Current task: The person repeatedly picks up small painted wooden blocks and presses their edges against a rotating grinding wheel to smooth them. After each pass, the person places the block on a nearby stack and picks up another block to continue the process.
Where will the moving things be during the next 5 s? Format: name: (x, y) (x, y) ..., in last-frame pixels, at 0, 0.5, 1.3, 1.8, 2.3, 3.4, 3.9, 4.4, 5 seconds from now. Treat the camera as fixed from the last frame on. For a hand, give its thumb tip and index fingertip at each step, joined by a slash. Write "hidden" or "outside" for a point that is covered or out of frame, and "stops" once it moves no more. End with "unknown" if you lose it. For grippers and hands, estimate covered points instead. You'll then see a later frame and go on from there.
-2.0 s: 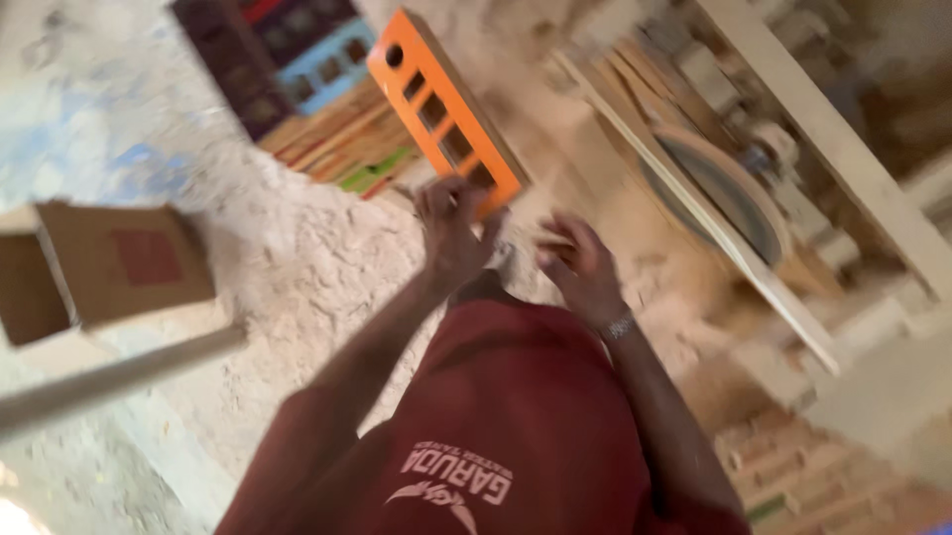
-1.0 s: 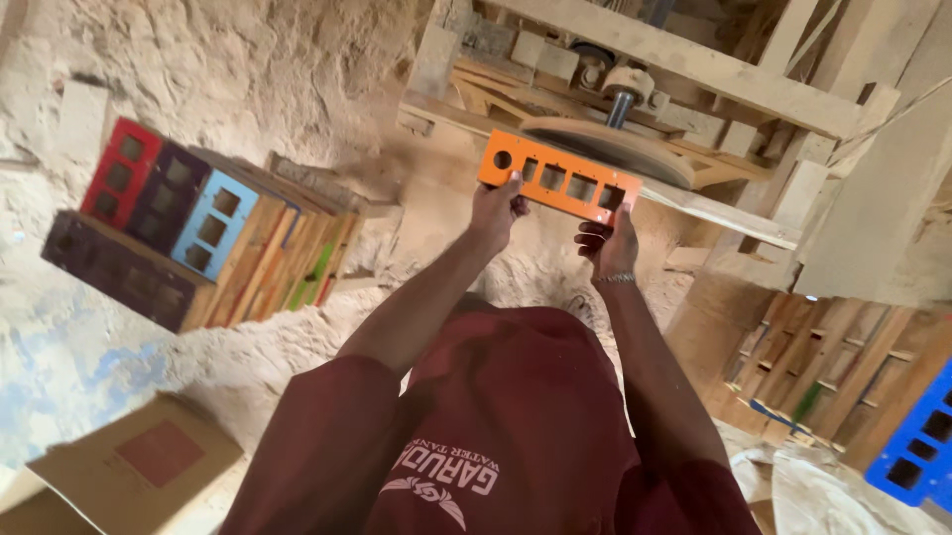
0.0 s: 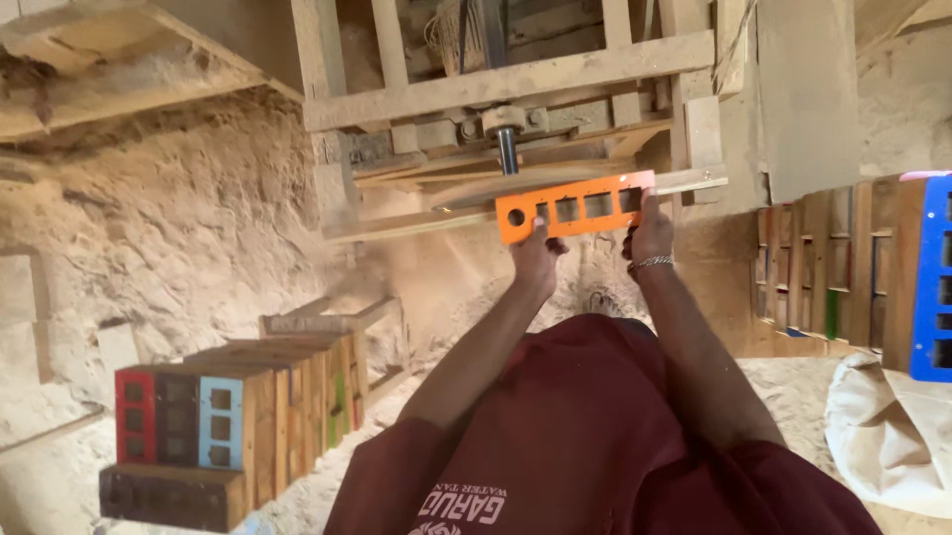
orange wooden block with cutouts: (576, 207) (610, 268) (497, 266) (517, 260) (537, 257) (411, 250) (521, 235) (584, 240) (504, 306)
left hand: (541, 226)/(541, 223) (563, 296)/(540, 278) (479, 237)/(493, 244) (495, 236)/(507, 246) (517, 232)/(525, 246) (387, 258)/(393, 254) (492, 245)/(491, 244) (548, 259)/(560, 261) (482, 282)/(493, 279)
right hand: (651, 192)/(636, 225) (621, 261)/(648, 238) (504, 225)/(506, 249) (520, 223)/(517, 245) (546, 220)/(532, 235) (467, 236)/(460, 254) (588, 214)/(575, 241) (641, 224)/(637, 234) (501, 264)/(492, 274)

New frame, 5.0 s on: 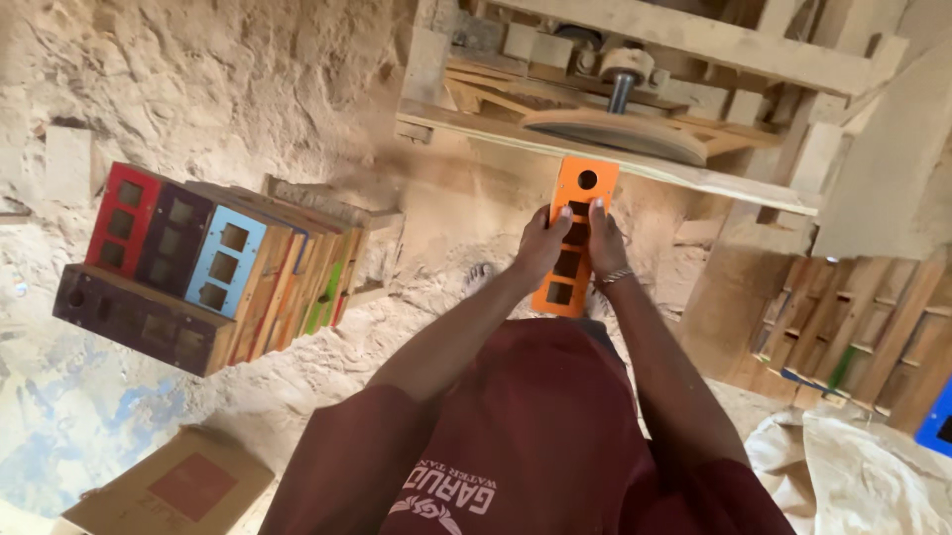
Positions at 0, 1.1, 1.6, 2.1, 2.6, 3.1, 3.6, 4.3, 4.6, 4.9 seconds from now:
orange wooden block with cutouts: (574, 236) (652, 221) (603, 234) (589, 210) (616, 188) (593, 279) (559, 232) (533, 191) (548, 249) (581, 271)
left hand: (566, 203)/(571, 205) (648, 186)/(643, 202) (561, 203)/(569, 195) (566, 163)/(579, 171) (576, 157)/(586, 163) (585, 258)/(586, 218) (504, 258)/(508, 256) (484, 185)/(482, 196) (489, 239)/(480, 214) (515, 276)/(510, 246)
right hand: (597, 193)/(574, 200) (686, 184)/(652, 197) (678, 219)/(671, 220) (655, 239)/(613, 236) (682, 213)/(652, 223) (620, 284)/(647, 249) (617, 194)/(600, 201) (604, 175)/(591, 191) (625, 258)/(634, 233) (650, 298)/(662, 265)

